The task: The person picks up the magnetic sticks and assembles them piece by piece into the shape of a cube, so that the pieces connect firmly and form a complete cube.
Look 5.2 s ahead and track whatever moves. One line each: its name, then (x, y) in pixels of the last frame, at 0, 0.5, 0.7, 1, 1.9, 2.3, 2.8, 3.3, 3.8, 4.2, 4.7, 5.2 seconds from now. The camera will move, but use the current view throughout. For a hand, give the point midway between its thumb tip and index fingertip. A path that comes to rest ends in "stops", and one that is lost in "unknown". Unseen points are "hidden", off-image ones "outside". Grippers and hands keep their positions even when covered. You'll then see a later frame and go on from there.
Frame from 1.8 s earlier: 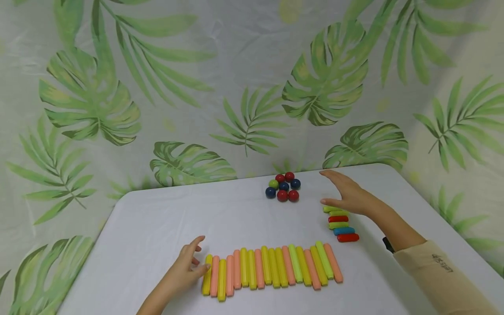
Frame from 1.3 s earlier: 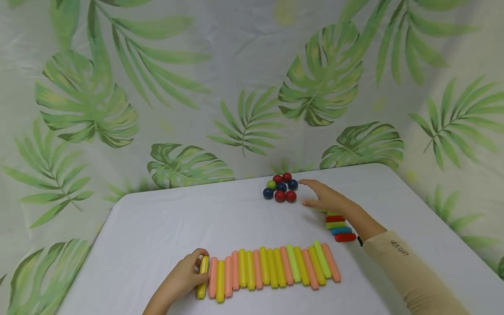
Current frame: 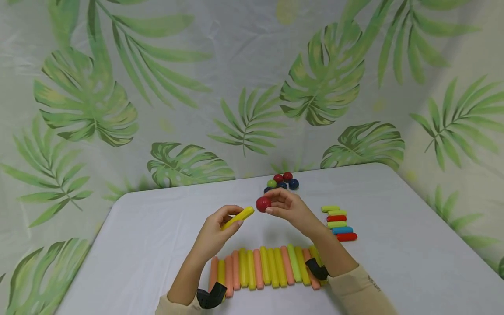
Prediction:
long yellow magnetic stick: (237, 219) (237, 219) (237, 214) (238, 223) (231, 232) (235, 240) (239, 251) (227, 244) (218, 237) (219, 238) (222, 240) (232, 251)
red magnetic ball: (263, 204) (258, 205) (249, 197) (243, 195) (232, 203) (237, 212) (239, 221) (222, 214) (208, 209) (209, 210) (215, 212) (219, 231)
long pink magnetic stick: (332, 262) (332, 262) (332, 262) (332, 262) (304, 222) (275, 211) (267, 218) (248, 206) (232, 196) (234, 197) (238, 201) (240, 209)
red magnetic ball: (280, 196) (280, 196) (280, 196) (280, 196) (280, 196) (280, 196) (280, 196) (280, 196) (281, 196) (281, 195) (264, 190) (260, 193)
left hand: (246, 216) (247, 215) (244, 210) (241, 204) (237, 202) (243, 207) (253, 215) (237, 209) (223, 203) (225, 203) (230, 206) (233, 214)
right hand: (269, 202) (281, 204) (307, 217) (321, 243) (302, 220) (282, 211) (274, 218) (284, 203) (282, 197) (281, 195) (269, 189) (265, 192)

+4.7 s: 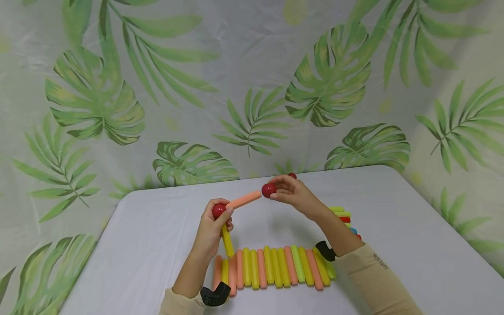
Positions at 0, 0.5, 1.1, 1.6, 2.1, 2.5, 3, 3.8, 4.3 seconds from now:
long yellow magnetic stick: (227, 239) (236, 250) (240, 245) (242, 235) (244, 235) (248, 233) (247, 230) (254, 234) (255, 236)
red magnetic ball: (220, 211) (223, 230) (223, 228) (223, 223) (223, 224) (226, 225) (227, 227) (232, 238) (233, 241)
long pink magnetic stick: (243, 200) (245, 209) (239, 202) (230, 197) (229, 197) (233, 201) (234, 204) (233, 218) (233, 218)
red magnetic ball: (269, 190) (264, 193) (253, 182) (237, 173) (235, 174) (241, 178) (241, 184) (233, 203) (234, 203)
long light green magnetic stick: (330, 269) (330, 269) (330, 269) (328, 262) (310, 226) (278, 188) (262, 188) (251, 202) (251, 204)
long pink magnetic stick: (217, 273) (217, 273) (217, 273) (217, 273) (217, 273) (217, 273) (217, 273) (201, 273) (194, 273)
left hand: (235, 205) (237, 213) (237, 207) (230, 202) (230, 202) (235, 205) (236, 207) (238, 226) (213, 243)
right hand: (274, 189) (270, 192) (300, 212) (321, 257) (312, 225) (281, 188) (265, 187) (259, 201) (262, 200)

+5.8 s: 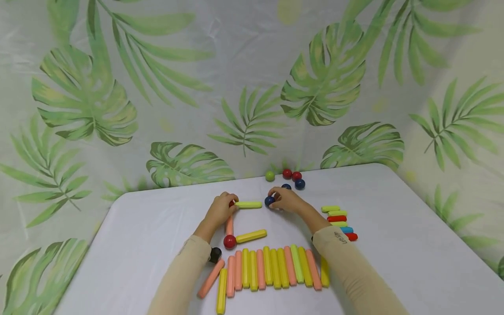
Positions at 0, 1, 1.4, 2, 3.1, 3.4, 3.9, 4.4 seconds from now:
dark blue magnetic ball: (286, 187) (287, 193) (284, 202) (273, 227) (271, 232) (281, 231) stops
long yellow magnetic stick: (324, 272) (324, 272) (324, 272) (324, 272) (313, 234) (283, 211) (271, 213) (269, 218)
left hand: (242, 204) (241, 202) (251, 235) stops
right hand: (272, 201) (287, 193) (286, 202) (275, 226) (309, 222) (285, 204) (273, 207) (271, 203)

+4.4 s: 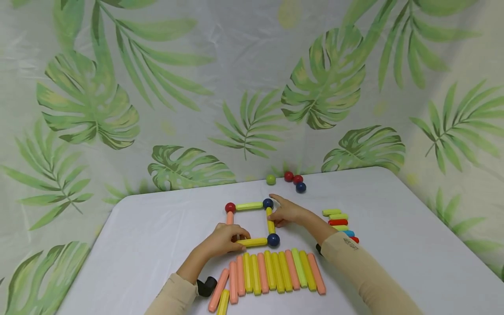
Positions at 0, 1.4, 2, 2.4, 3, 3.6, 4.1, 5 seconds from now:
long yellow magnetic stick: (253, 242) (265, 237) stops
long yellow magnetic stick: (270, 220) (281, 208) stops
long pink magnetic stick: (219, 290) (218, 289) (208, 268) (208, 258) (228, 220) (253, 212) (245, 209) (256, 209)
short red magnetic stick: (354, 241) (347, 241) (328, 227) (285, 218) (278, 221) (275, 223) stops
left hand: (251, 242) (230, 277) (217, 261) (214, 250) (230, 218) (252, 209) (252, 204) (253, 201)
right hand: (272, 205) (344, 240) (329, 230) (287, 218) (279, 222) (277, 223) stops

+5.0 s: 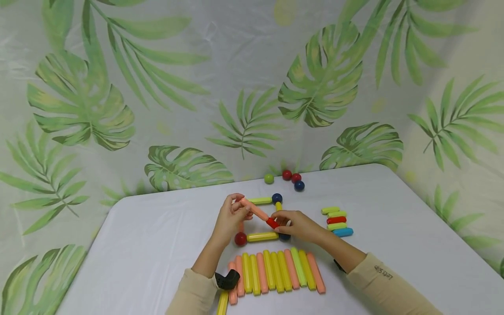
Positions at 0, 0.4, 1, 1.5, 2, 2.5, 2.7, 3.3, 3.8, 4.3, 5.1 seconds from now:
long pink magnetic stick: (241, 227) (241, 227) (241, 227) (241, 227) (241, 227) (242, 220) (243, 220) stops
long yellow magnetic stick: (223, 303) (223, 303) (223, 303) (223, 303) (223, 303) (223, 303) (223, 303) (223, 303) (223, 301) (216, 277) (242, 226)
left hand: (251, 201) (249, 199) (248, 206) (248, 206) (248, 205) (246, 206) (245, 206) (234, 239) (236, 286) (227, 261) (247, 219)
right hand: (275, 224) (275, 223) (275, 224) (275, 224) (276, 223) (281, 211) (281, 210) (291, 209) (293, 199) (302, 187) (296, 183)

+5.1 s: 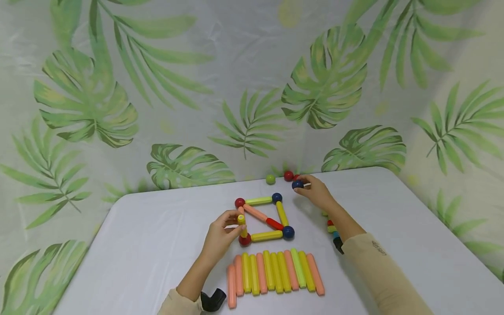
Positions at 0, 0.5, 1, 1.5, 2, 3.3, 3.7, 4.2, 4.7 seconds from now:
dark blue magnetic ball: (298, 185) (251, 202) (240, 213) (239, 213) (239, 213) (239, 214) stops
long pink magnetic stick: (316, 275) (316, 275) (316, 275) (316, 275) (322, 268) (263, 210) (259, 208) (261, 213) (261, 213)
right hand: (297, 185) (257, 201) (254, 209) (303, 249) (310, 260) (266, 209) (284, 184) (299, 180) (299, 182)

